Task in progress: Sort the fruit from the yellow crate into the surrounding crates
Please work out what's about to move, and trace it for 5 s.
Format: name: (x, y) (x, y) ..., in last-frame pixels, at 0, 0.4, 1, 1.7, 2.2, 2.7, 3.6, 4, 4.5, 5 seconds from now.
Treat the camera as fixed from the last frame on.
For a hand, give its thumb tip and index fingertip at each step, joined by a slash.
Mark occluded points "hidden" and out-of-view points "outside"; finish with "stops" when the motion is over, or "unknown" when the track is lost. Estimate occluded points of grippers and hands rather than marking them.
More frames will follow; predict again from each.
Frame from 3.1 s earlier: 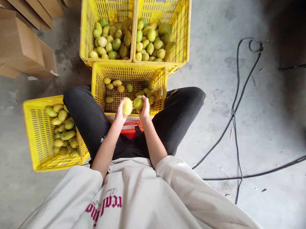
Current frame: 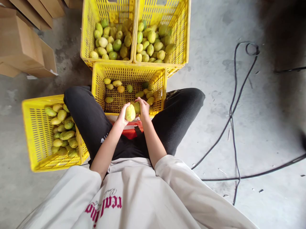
yellow lemon: (130, 113) (129, 108) (125, 83) (127, 91) (127, 91) (126, 92) (128, 89) stops
yellow-green lemon: (137, 107) (137, 99) (139, 82) (141, 88) (143, 88) stops
left hand: (130, 101)/(130, 105) (127, 92)/(128, 99) (129, 61)/(123, 71) (125, 74)/(128, 82) (128, 76)/(126, 82) (126, 78)/(126, 83) (131, 72)/(130, 80) (130, 72)/(131, 80) (129, 73)/(132, 79) (127, 73)/(127, 79)

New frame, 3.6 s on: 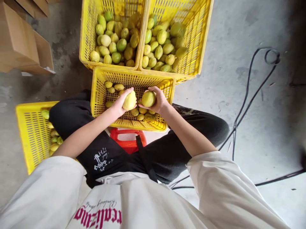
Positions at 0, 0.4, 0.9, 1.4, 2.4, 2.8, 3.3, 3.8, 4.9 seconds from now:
right hand: (143, 83)/(146, 90) (138, 82)/(139, 90) (141, 77)/(138, 88) (140, 79)/(142, 88) (139, 87)/(143, 91) (142, 83)/(144, 88) (149, 77)/(145, 86) (146, 81)/(146, 89) (153, 76)/(147, 88)

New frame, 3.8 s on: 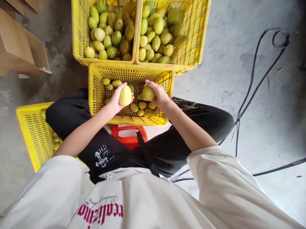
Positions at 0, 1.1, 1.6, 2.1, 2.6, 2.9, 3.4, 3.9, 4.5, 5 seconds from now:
yellow-green lemon: (149, 93) (152, 92) (148, 93) (149, 93) (147, 93) (146, 93) (148, 91) (148, 89) (141, 89) (138, 84)
right hand: (143, 75)/(144, 84) (150, 69)/(145, 82) (144, 71)/(142, 85) (147, 69)/(142, 82) unknown

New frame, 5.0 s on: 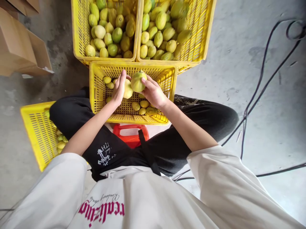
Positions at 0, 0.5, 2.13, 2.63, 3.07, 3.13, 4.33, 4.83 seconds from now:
yellow lemon: (127, 92) (130, 92) (122, 89) (116, 89) (120, 89) (120, 90) (117, 85) (126, 85)
yellow-green lemon: (139, 82) (145, 84) hidden (151, 84) (152, 84) (151, 85) (150, 88) (142, 87)
right hand: (137, 74)/(132, 74) (145, 66)/(139, 78) unknown

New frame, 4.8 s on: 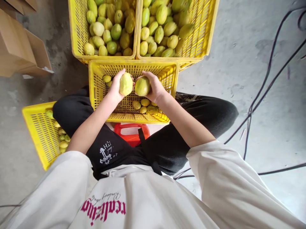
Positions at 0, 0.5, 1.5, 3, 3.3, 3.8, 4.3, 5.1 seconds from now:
yellow-green lemon: (142, 86) (149, 82) (149, 84) (144, 85) (141, 83) (144, 84) (145, 82) (145, 79)
left hand: (126, 64)/(126, 72) (121, 68)/(121, 77) (126, 66)/(128, 76) (122, 76)/(128, 76) (120, 75)/(127, 76) (121, 70)/(124, 75) (120, 70)/(120, 77) (120, 73)/(121, 77)
right hand: (138, 63)/(139, 75) (146, 66)/(144, 73) (149, 60)/(145, 76) (139, 67)/(141, 77) stops

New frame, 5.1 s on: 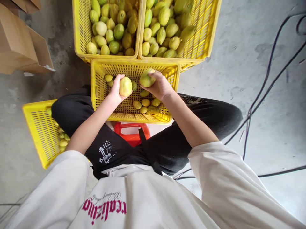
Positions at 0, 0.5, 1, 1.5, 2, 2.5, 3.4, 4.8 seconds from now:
yellow lemon: (125, 87) (126, 89) (126, 89) (128, 90) (128, 91) (128, 90) (129, 91) (119, 41)
yellow-green lemon: (147, 78) (150, 78) (147, 79) (150, 80) (149, 79) (149, 84) (147, 85) (170, 32)
left hand: (122, 72)/(123, 77) (124, 74)/(126, 77) (125, 73)/(126, 78) (127, 73)/(128, 79) (129, 75)/(128, 81) (130, 74)/(128, 80) (130, 76)/(134, 80) (100, 55)/(110, 43)
right hand: (146, 70)/(150, 71) (147, 64)/(150, 71) (147, 67)/(149, 70) (144, 71)/(148, 71) (148, 64)/(150, 72) (143, 75)/(148, 75) (138, 73)/(145, 75) (174, 49)/(169, 60)

